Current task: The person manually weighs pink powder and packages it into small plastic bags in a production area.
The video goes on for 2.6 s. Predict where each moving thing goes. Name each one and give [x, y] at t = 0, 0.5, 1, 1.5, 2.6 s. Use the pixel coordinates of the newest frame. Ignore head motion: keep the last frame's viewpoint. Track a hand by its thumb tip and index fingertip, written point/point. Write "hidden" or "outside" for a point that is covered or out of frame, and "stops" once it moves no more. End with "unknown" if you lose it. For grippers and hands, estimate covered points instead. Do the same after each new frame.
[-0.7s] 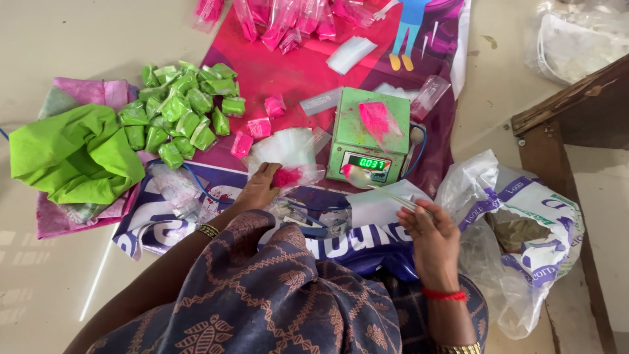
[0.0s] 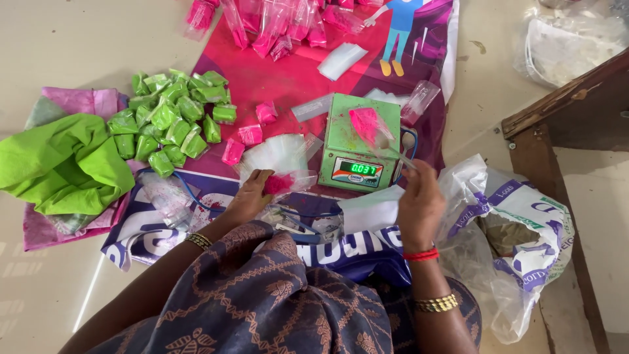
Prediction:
metal spoon: [401, 157] [398, 155] [419, 169] [407, 175] [317, 181]
right hand: [417, 172]/[418, 164] [418, 178]/[420, 167] [451, 199]/[450, 193] [441, 196]/[441, 187] [340, 178]/[337, 174]

